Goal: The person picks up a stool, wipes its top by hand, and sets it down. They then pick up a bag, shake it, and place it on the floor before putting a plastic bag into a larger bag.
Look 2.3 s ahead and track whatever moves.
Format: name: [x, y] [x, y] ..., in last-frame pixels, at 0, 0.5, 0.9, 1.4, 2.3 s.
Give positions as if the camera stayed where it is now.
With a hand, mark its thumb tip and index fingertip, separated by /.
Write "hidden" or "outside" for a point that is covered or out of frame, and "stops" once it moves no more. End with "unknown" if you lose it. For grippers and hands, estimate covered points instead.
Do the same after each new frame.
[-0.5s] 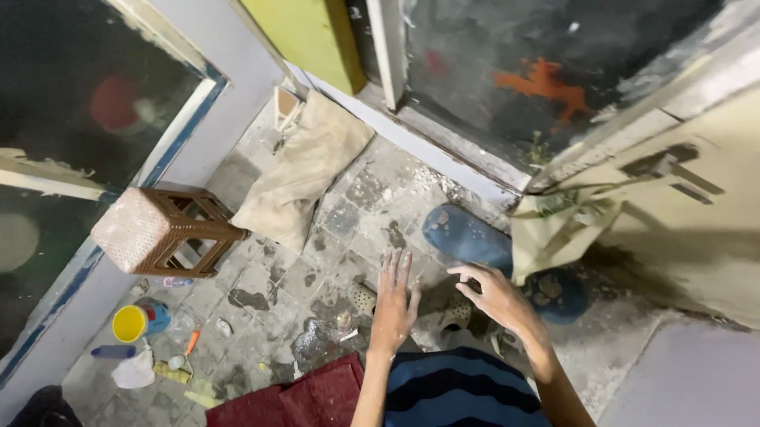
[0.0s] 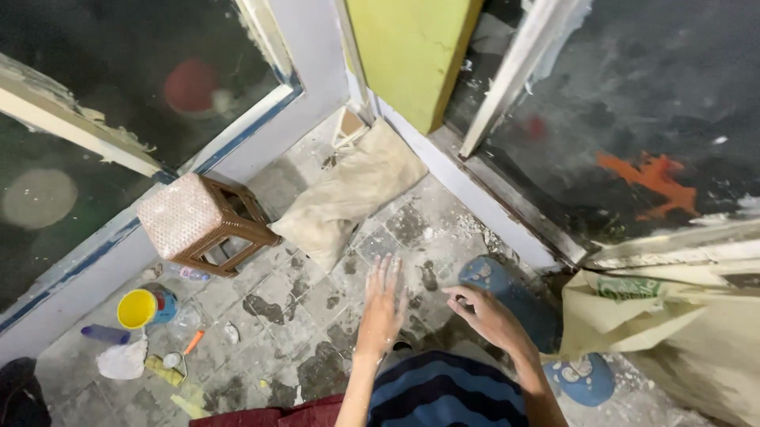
left hand: [406, 293]/[397, 258] [357, 218]/[343, 189] [318, 156]/[306, 129] [312, 109]/[301, 86] [308, 120]/[300, 108]
right hand: [448, 301]/[444, 289] [401, 218]/[403, 191] [359, 143]/[360, 121] [353, 117]/[357, 102] [347, 122]/[348, 111]

